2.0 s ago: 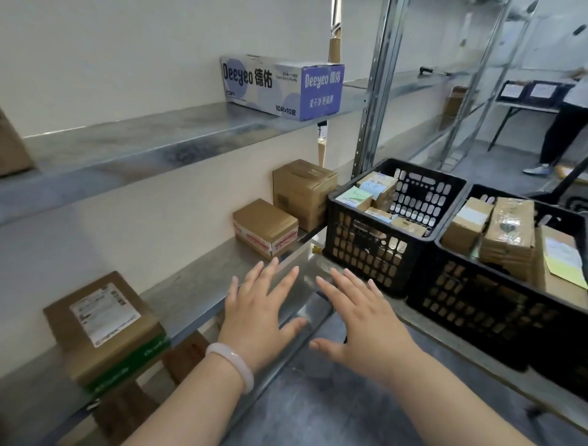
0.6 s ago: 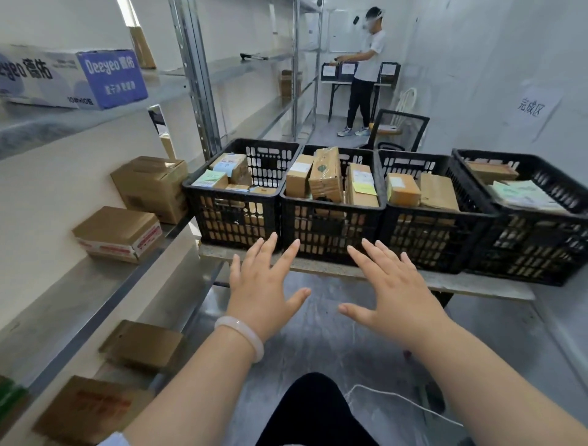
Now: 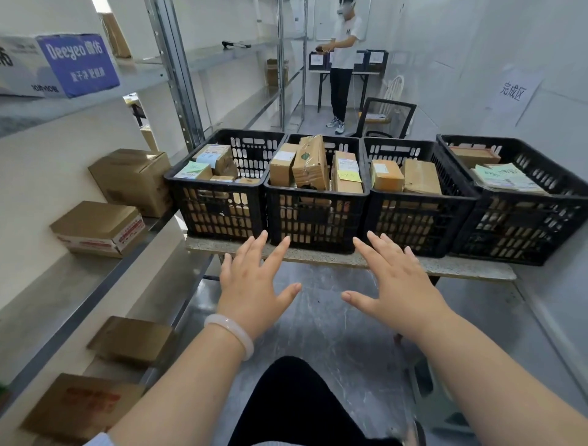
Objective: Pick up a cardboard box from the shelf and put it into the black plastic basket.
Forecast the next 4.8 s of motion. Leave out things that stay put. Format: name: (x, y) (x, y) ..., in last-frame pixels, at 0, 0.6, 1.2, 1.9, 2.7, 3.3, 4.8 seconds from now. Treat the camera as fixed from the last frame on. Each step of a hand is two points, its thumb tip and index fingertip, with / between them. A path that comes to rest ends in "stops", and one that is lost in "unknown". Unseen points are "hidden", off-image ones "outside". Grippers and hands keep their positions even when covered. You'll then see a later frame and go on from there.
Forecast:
small cardboard box with red-and-white tape and blue note: (98, 228) (98, 228) (98, 228) (98, 228) (98, 221) (72, 216) outside
left hand: (298, 278)/(285, 232) (261, 261)/(246, 219) (129, 250)/(107, 213) (76, 253)/(43, 224) (105, 225)/(67, 230) (82, 210)/(44, 236) outside
right hand: (341, 289)/(355, 232) (289, 272)/(300, 216) (131, 244)/(138, 198) (79, 252)/(70, 214) (112, 212)/(105, 205) (86, 207)/(71, 204) outside

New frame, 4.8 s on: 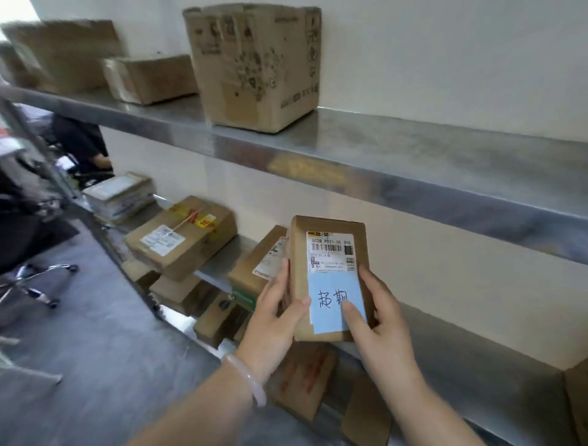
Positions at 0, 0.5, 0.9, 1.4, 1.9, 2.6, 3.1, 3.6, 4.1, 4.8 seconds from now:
small cardboard box with red-and-white tape and blue note: (329, 279) (30, 296) outside hidden hidden hidden hidden hidden hidden hidden
left hand: (309, 291)/(289, 256) outside unknown
right hand: (344, 300)/(353, 263) (55, 321)/(47, 275) outside unknown

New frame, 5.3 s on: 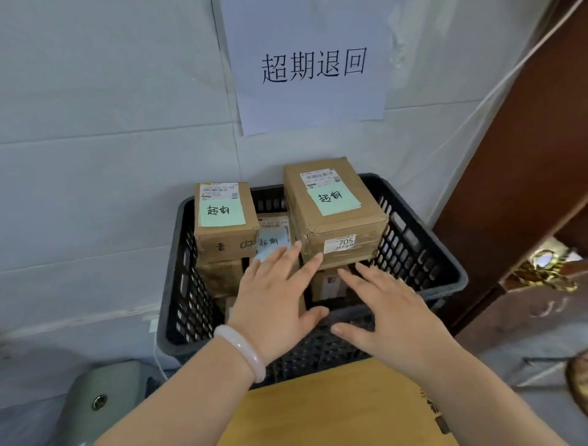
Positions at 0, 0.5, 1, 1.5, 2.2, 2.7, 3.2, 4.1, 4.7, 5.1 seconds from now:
small cardboard box with red-and-white tape and blue note: (251, 323) (239, 339) hidden hidden hidden hidden hidden hidden hidden hidden
left hand: (328, 305)/(320, 246) outside/(561, 440) unknown
right hand: (330, 323)/(339, 262) outside unknown

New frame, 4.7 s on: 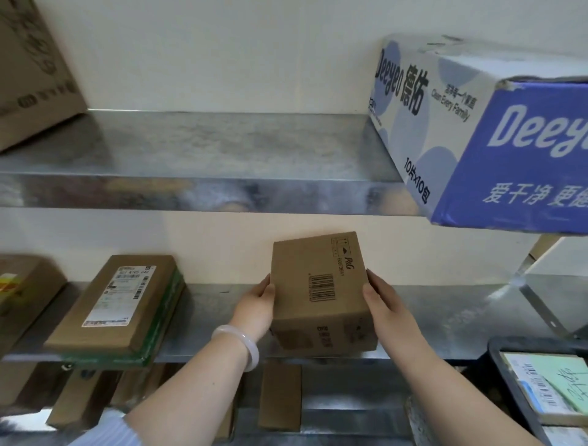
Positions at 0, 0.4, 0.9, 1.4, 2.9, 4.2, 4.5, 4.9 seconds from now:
cube-shaped cardboard box with printed barcode: (320, 292) (309, 288) (305, 291) (303, 296) hidden hidden hidden hidden
left hand: (270, 278)/(285, 274) (296, 265)/(280, 259) (285, 280)/(277, 245) (295, 300)/(283, 258) outside outside outside outside
right hand: (363, 278)/(354, 266) (336, 286)/(330, 261) (319, 296)/(329, 264) (310, 305)/(334, 263) outside outside outside outside

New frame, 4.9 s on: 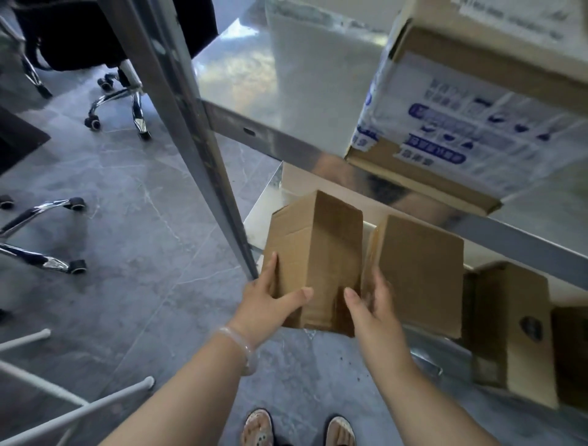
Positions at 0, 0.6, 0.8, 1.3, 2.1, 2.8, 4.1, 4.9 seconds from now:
brown cardboard box with green note: (314, 262) (340, 279) (336, 283) (355, 315) hidden hidden hidden hidden
left hand: (317, 292)/(278, 249) (358, 334)/(281, 249) (335, 323)/(285, 251) (302, 330)/(287, 272) unknown
right hand: (346, 284)/(364, 257) (369, 314)/(359, 285) (359, 311)/(357, 286) (367, 350)/(396, 273) unknown

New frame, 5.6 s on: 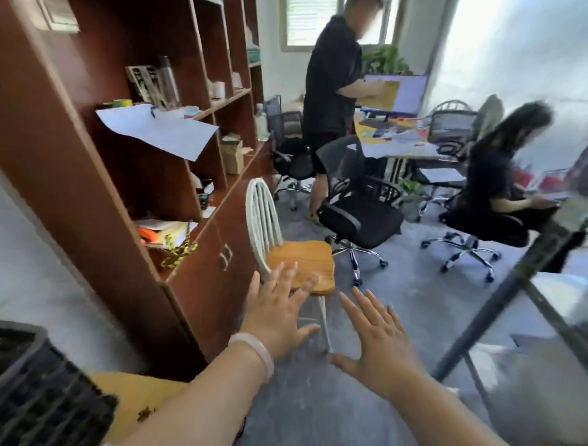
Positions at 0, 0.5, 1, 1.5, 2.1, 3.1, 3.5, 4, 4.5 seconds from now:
left hand: (321, 319)/(315, 267) (466, 347)/(478, 302) (529, 401)/(557, 369) outside/(563, 441) outside outside outside/(554, 428) (526, 440)/(539, 426) outside/(558, 424)
right hand: (326, 351)/(347, 289) (456, 360)/(490, 323) (489, 418)/(550, 410) outside outside outside outside outside outside

